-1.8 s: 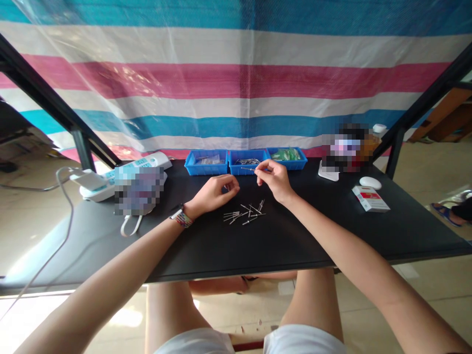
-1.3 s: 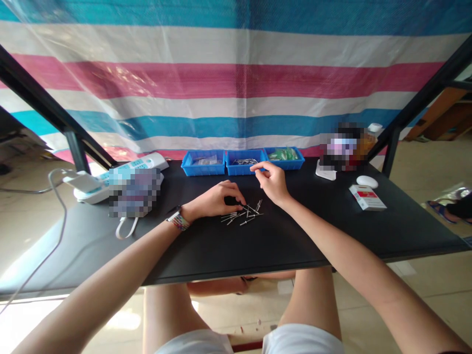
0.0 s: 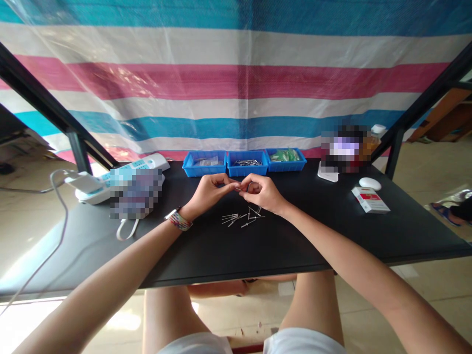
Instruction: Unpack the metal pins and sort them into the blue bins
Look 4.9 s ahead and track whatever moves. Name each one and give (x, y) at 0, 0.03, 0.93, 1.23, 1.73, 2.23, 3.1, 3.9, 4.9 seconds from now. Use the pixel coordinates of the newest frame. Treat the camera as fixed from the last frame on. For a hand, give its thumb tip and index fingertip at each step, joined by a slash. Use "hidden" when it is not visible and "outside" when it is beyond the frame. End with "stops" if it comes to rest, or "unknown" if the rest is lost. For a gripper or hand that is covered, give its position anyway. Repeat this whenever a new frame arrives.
thin metal pin: (254, 210) (254, 210) (254, 210) (254, 210) (254, 210) (254, 210) (254, 210) (240, 183) (239, 180)
left hand: (241, 185)/(229, 193) (241, 185)/(229, 193) (236, 181)/(233, 189) (236, 179)/(233, 189) (239, 185)/(234, 186) (238, 183)/(234, 191) (249, 210)/(254, 205) (238, 182)/(235, 187) (236, 180)/(231, 187)
right hand: (238, 194)/(242, 191) (238, 194)/(243, 191) (244, 181)/(247, 182) (242, 188)/(246, 183) (242, 180)/(246, 187) (245, 185)/(250, 183) (259, 169)/(255, 168) (244, 188)/(244, 186) (242, 181)/(247, 180)

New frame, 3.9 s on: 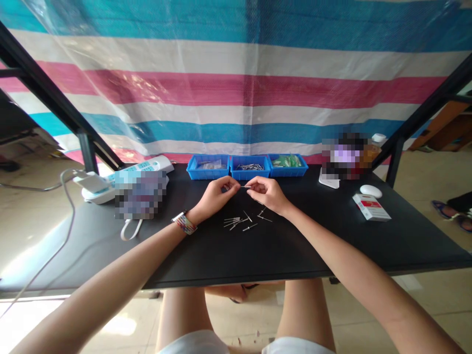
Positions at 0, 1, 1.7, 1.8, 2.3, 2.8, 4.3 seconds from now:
thin metal pin: hidden hidden hidden hidden (258, 199) (258, 199) (244, 186)
left hand: (241, 186)/(238, 190) (239, 184)/(234, 191) (239, 185)/(235, 190) (239, 184)/(234, 191) (238, 183)/(235, 193) (242, 203)/(247, 204) (240, 187)/(239, 189)
right hand: (247, 192)/(247, 190) (245, 185)/(250, 184) (248, 182)/(249, 187) (246, 185)/(249, 184) (247, 186)/(252, 185) (271, 165)/(266, 161) (244, 184)/(248, 190)

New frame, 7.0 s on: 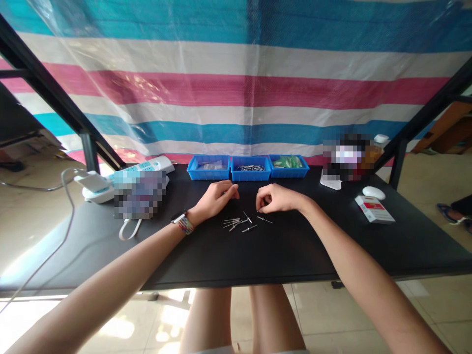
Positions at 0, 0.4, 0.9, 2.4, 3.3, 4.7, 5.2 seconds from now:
thin metal pin: (259, 210) (244, 188) (244, 188) (244, 185) (244, 184) hidden hidden
thin metal pin: (265, 219) (265, 219) (265, 219) (265, 219) (265, 219) (260, 209) (245, 186)
right hand: (263, 212)/(258, 211) (248, 188)/(250, 188) (246, 183)/(250, 190) (247, 187)/(250, 186) (248, 186)/(253, 185) (252, 209)/(256, 206) (248, 185)/(252, 186)

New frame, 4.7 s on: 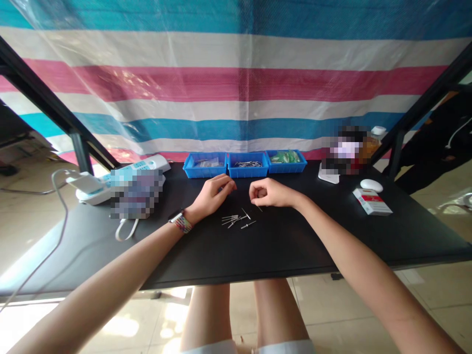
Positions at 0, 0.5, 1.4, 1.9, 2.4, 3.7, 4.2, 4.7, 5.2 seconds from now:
thin metal pin: (257, 206) (242, 183) (241, 182) (241, 184) hidden hidden hidden hidden hidden
thin metal pin: (246, 213) (246, 213) (246, 213) (246, 213) (246, 213) (241, 182) (242, 180) (241, 181) (256, 161)
left hand: (235, 183)/(234, 193) (238, 187)/(236, 190) (238, 185)/(235, 186) (237, 182)/(233, 192) (243, 205)/(248, 203) (238, 184)/(236, 191) (238, 183)/(235, 188) (237, 183)/(236, 190) (234, 180)/(235, 195)
right hand: (250, 206)/(254, 202) (245, 182)/(250, 182) (244, 180)/(248, 186) (244, 186)/(249, 185) (264, 169)/(261, 167) (242, 182)/(245, 186) (246, 180)/(248, 184) (246, 183)/(248, 182) (257, 168)/(256, 165)

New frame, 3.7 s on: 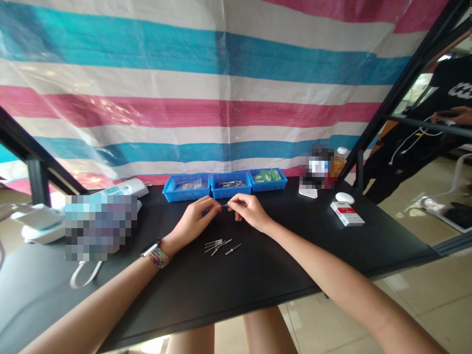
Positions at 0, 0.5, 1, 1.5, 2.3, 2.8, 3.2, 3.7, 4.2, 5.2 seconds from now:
thin metal pin: (224, 206) (225, 203) (225, 204) (238, 183) hidden hidden hidden hidden hidden hidden
thin metal pin: (226, 241) (226, 241) (226, 241) (226, 241) (226, 243) (229, 214) (225, 205) (225, 205) (225, 206) (235, 190)
left hand: (221, 207)/(220, 214) (221, 206)/(219, 211) (220, 206)/(220, 213) (217, 204)/(219, 218) (220, 208)/(219, 223) (226, 218)/(226, 216) (220, 208)/(220, 211) (218, 204)/(217, 212) (220, 208)/(218, 213) (220, 209)/(216, 220)
right hand: (225, 205)/(229, 208) (229, 202)/(232, 206) (230, 205)/(232, 204) (240, 189)/(240, 186) (233, 244)/(235, 242) (233, 212)/(237, 216) (230, 206)/(232, 206) (229, 206)/(233, 205) (228, 205)/(232, 206) (235, 192)/(238, 192)

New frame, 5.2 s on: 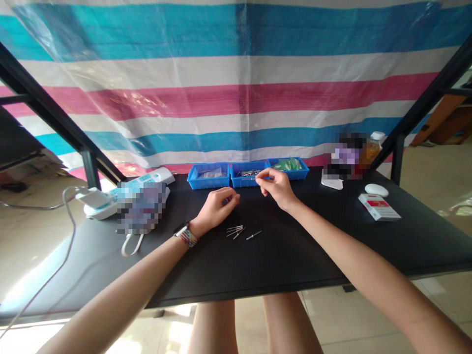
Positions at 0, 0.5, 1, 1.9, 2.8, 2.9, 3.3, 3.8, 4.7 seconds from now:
thin metal pin: (254, 235) (254, 235) (255, 225) (245, 194) (246, 192) (246, 192) (255, 173) hidden hidden
thin metal pin: hidden hidden hidden (235, 228) (235, 228) (235, 228) (235, 228) (235, 228) (244, 198)
left hand: (241, 196)/(236, 206) (240, 194)/(231, 206) (237, 191)/(225, 204) (241, 193)/(235, 205) (242, 193)/(237, 201) (242, 193)/(237, 202) (238, 190)/(232, 203) (238, 190)/(227, 205) (241, 193)/(241, 199)
right hand: (255, 180)/(257, 179) (246, 231)/(252, 227) (248, 225)/(250, 222) (248, 196)/(252, 194) (250, 193)/(255, 191) (250, 194)/(255, 193) (258, 176)/(259, 175) (247, 221)/(244, 221) (246, 202)/(249, 203)

